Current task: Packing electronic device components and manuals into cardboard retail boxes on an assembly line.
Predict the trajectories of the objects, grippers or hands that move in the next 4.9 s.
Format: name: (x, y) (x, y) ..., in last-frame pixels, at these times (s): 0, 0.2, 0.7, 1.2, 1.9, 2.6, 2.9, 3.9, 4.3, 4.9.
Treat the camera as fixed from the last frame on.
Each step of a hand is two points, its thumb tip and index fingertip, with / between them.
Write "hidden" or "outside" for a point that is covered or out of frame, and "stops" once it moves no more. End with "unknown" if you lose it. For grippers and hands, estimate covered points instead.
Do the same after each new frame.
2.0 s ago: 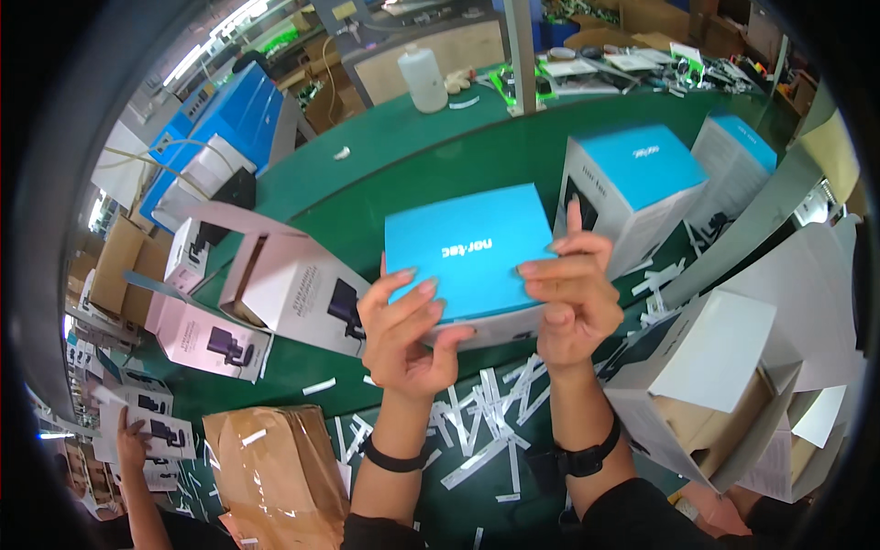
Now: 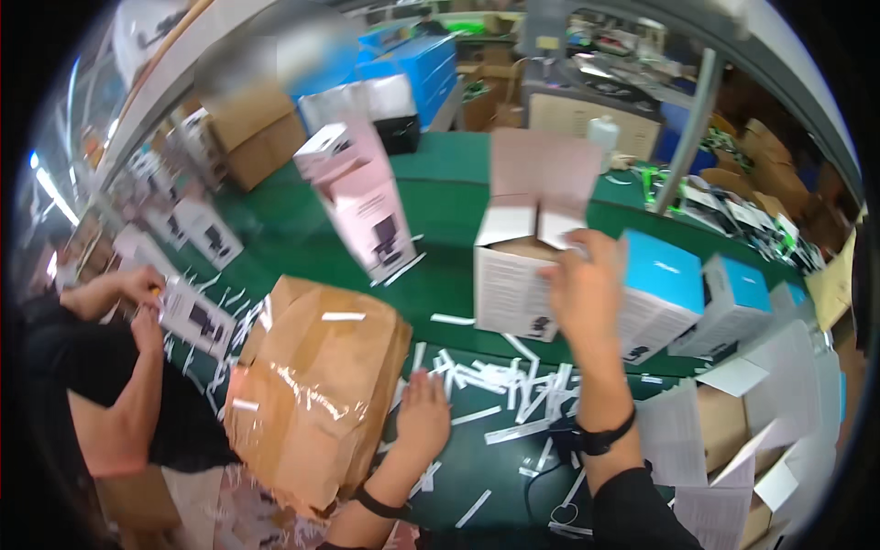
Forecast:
white retail box with blue lid: (527, 275) (525, 288) (557, 278) (570, 280) (569, 287) (595, 286) (596, 291) (615, 290) (631, 288) (631, 288)
brown taped paper package: (318, 390) (318, 390) (318, 390) (318, 390) (318, 390) (303, 396) (283, 396) (369, 362) stops
stack of white manuals: hidden hidden hidden hidden hidden hidden (275, 449) (304, 461) (346, 497) (408, 495)
left hand: (443, 408)/(428, 374) (444, 412)/(440, 378) (527, 257)/(509, 211) (407, 323)/(394, 297) (344, 515)/(346, 497) (281, 433)/(280, 435) (248, 431)/(254, 435) (305, 477)/(287, 460) (353, 539)/(326, 519) outside/(344, 528)
right hand: (540, 272)/(548, 265) (555, 294)/(563, 291) (569, 294)/(579, 278) (608, 289)/(626, 265) (620, 276)/(628, 265) (646, 276)/(651, 269) (639, 281)/(640, 274) (654, 280)/(656, 266) (386, 537)/(373, 517) (437, 549)/(432, 530)

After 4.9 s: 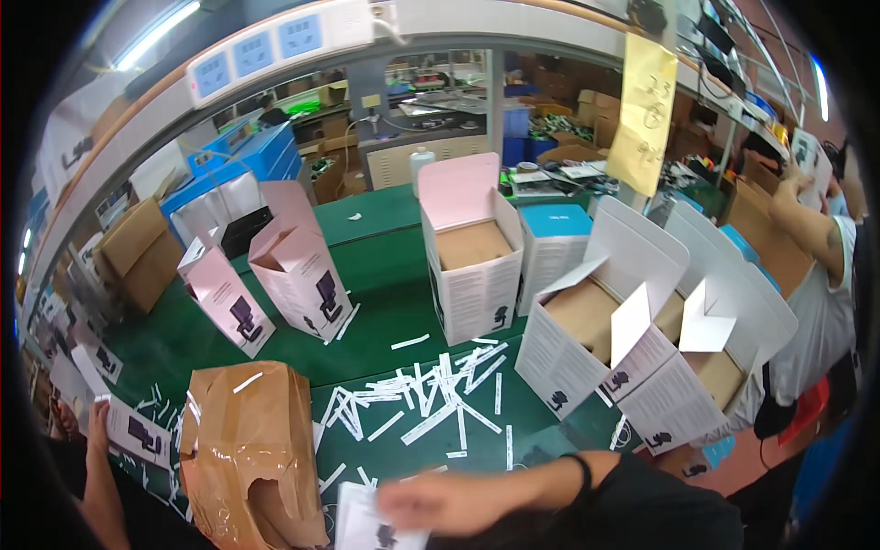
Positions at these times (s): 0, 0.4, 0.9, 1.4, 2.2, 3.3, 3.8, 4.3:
white retail box with blue lid: (473, 271) (473, 271) (473, 271) (447, 262) (449, 261) (463, 263) (473, 264) (454, 271)
stack of white manuals: (374, 520) (375, 476) (378, 430) (388, 427) (404, 421) stops
white folded manual: hidden hidden hidden hidden (374, 220) (410, 235) hidden hidden
left hand: outside (349, 502)/(329, 485) (342, 473)/(309, 450) (328, 452)/(311, 419) (369, 263)/(355, 262) (421, 245)/(392, 206) (445, 264)/(448, 248) (421, 269)/(373, 226)
right hand: (397, 532)/(388, 519) (512, 473)/(521, 463) (437, 301)/(445, 273) (416, 276)/(420, 270) (431, 285)/(433, 280) (485, 256)/(495, 236) (485, 250)/(482, 258) (478, 255)/(520, 211)

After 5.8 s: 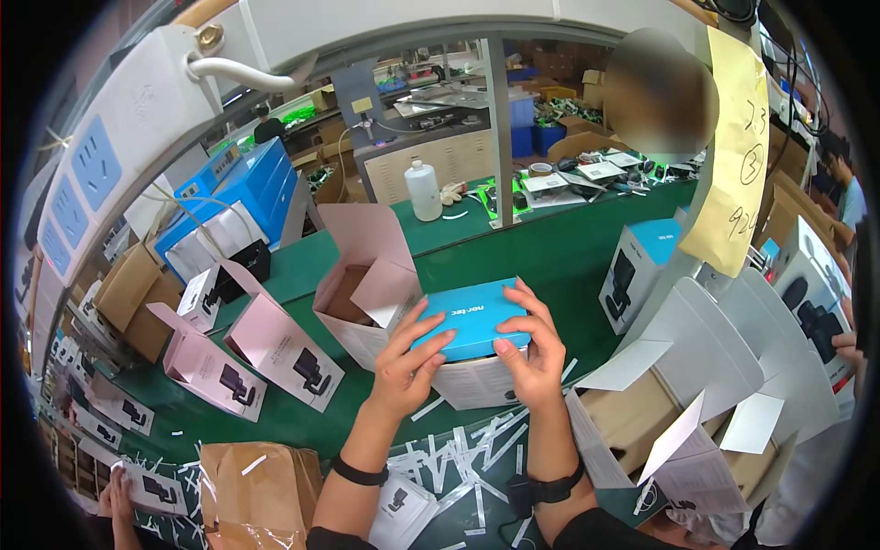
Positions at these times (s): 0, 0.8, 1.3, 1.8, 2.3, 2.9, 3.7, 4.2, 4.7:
white retail box with blue lid: (476, 344) (491, 333) (486, 336) (570, 302) stops
white retail box with blue lid: (366, 307) (366, 307) (366, 307) (366, 307) (407, 337) (416, 337) (443, 317) (451, 315) (461, 314)
left hand: (446, 359)/(447, 329) (478, 363)/(484, 340) (474, 357)/(486, 344) (407, 384)/(415, 359) outside/(384, 513) (370, 544)/(360, 515) (404, 284)/(383, 244) (408, 298)/(407, 263) (448, 334)/(440, 291)
right hand: (494, 340)/(502, 324) (540, 339)/(522, 335) (493, 345)/(514, 337) (487, 343)/(487, 329) (435, 311)/(422, 301) (432, 339)/(430, 328) (476, 312)/(472, 285) (458, 319)/(466, 311) (464, 318)/(476, 311)

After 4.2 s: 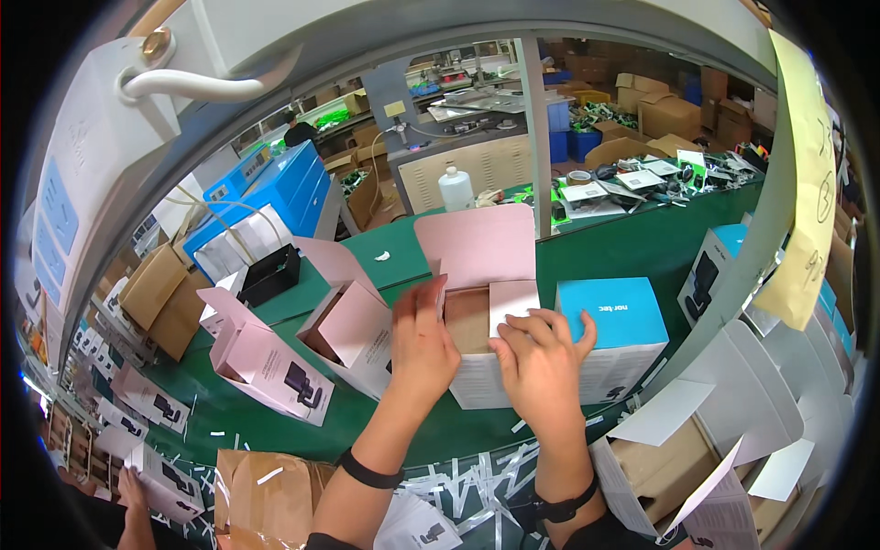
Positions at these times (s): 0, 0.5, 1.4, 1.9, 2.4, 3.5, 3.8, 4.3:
white retail box with blue lid: (487, 341) (498, 339) (474, 370) (483, 366) (506, 362) (593, 342) stops
white retail box with blue lid: (352, 338) (352, 338) (352, 338) (352, 338) (352, 338) (352, 338) (419, 329) (397, 377)
stack of white manuals: (415, 525) (415, 525) (415, 525) (415, 525) (415, 525) (399, 538) (412, 534) (419, 535)
left hand: (442, 318)/(442, 281) (482, 357)/(477, 311) (459, 340)/(450, 317) (477, 356)/(458, 333) (484, 390)/(479, 364) (440, 522)/(418, 484) outside/(415, 526) outside/(376, 539)
right hand: (494, 344)/(503, 334) (500, 343)/(514, 335) (511, 339)/(519, 306) (518, 344)/(527, 313) (552, 359)/(536, 346) (462, 364)/(467, 353) (424, 330)/(428, 318) (425, 402)/(430, 385)

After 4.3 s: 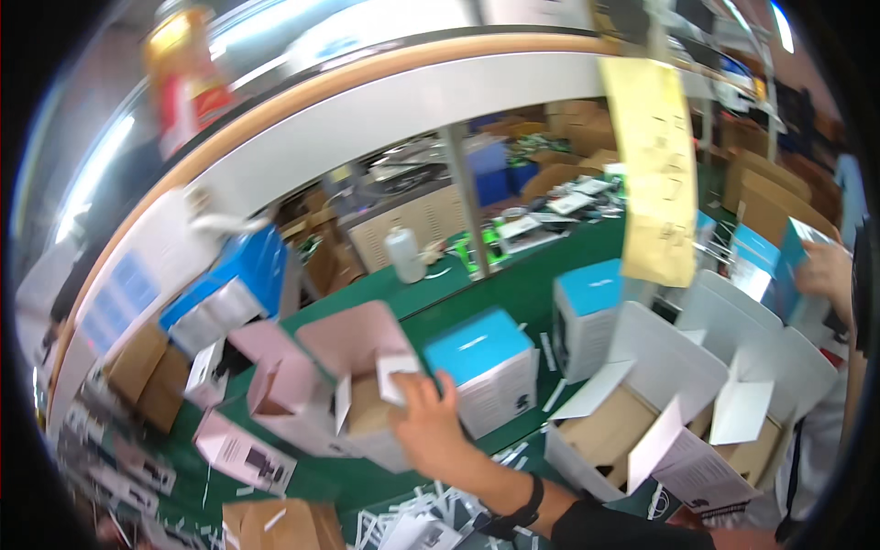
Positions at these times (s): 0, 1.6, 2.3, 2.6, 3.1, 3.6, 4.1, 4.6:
white retail box with blue lid: (378, 410) (426, 402) (438, 398) (445, 398) (451, 400) (459, 389) (471, 390) (501, 373)
white retail box with blue lid: (296, 407) (296, 407) (296, 407) (296, 407) (296, 407) (296, 407) (296, 407) (366, 386)
stack of white manuals: (419, 533) (419, 533) (419, 533) (419, 533) (419, 533) (419, 533) (419, 533) outside
left hand: outside (406, 389)/(370, 356) (425, 414)/(419, 382) (427, 410)/(427, 383) (436, 413)/(439, 385) (452, 414)/(442, 390) (455, 423)/(451, 383) outside/(420, 538)
right hand: (405, 425)/(406, 411) (440, 390)/(436, 345) (458, 408)/(445, 375) (468, 401)/(454, 376) (473, 397)/(463, 378) (482, 400)/(476, 377) (498, 388)/(490, 372) (373, 390)/(365, 378)

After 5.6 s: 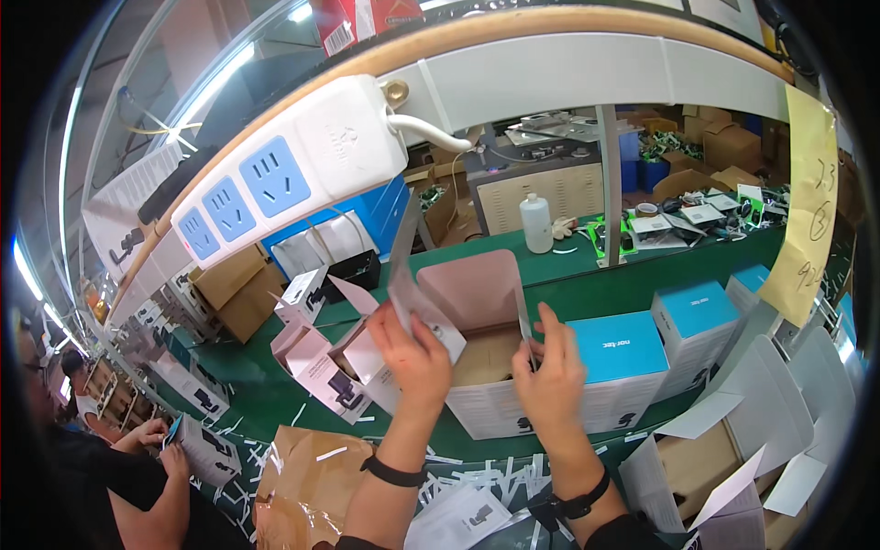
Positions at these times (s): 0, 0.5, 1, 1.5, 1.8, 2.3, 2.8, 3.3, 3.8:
white retail box with blue lid: (487, 378) (500, 372) (507, 372) (518, 378) (528, 373) (551, 393) (559, 381) (559, 378) (563, 373)
white folded manual: (411, 286) (420, 317) hidden hidden hidden hidden hidden hidden hidden
left hand: (413, 321)/(395, 295) (425, 353)/(423, 324) (455, 351)/(449, 321) (523, 377)/(524, 362) (515, 353)/(471, 305) (517, 409)/(528, 364) (532, 372)/(544, 340) (550, 396)/(555, 355) (563, 378)/(564, 351)
right hand: (526, 348)/(541, 307) (538, 355)/(539, 328) (540, 368)/(540, 346) (545, 366)/(549, 370) (565, 336)/(578, 290) (541, 407)/(550, 361) (565, 374)/(568, 347) (576, 391)/(583, 365) (590, 367)/(593, 356)

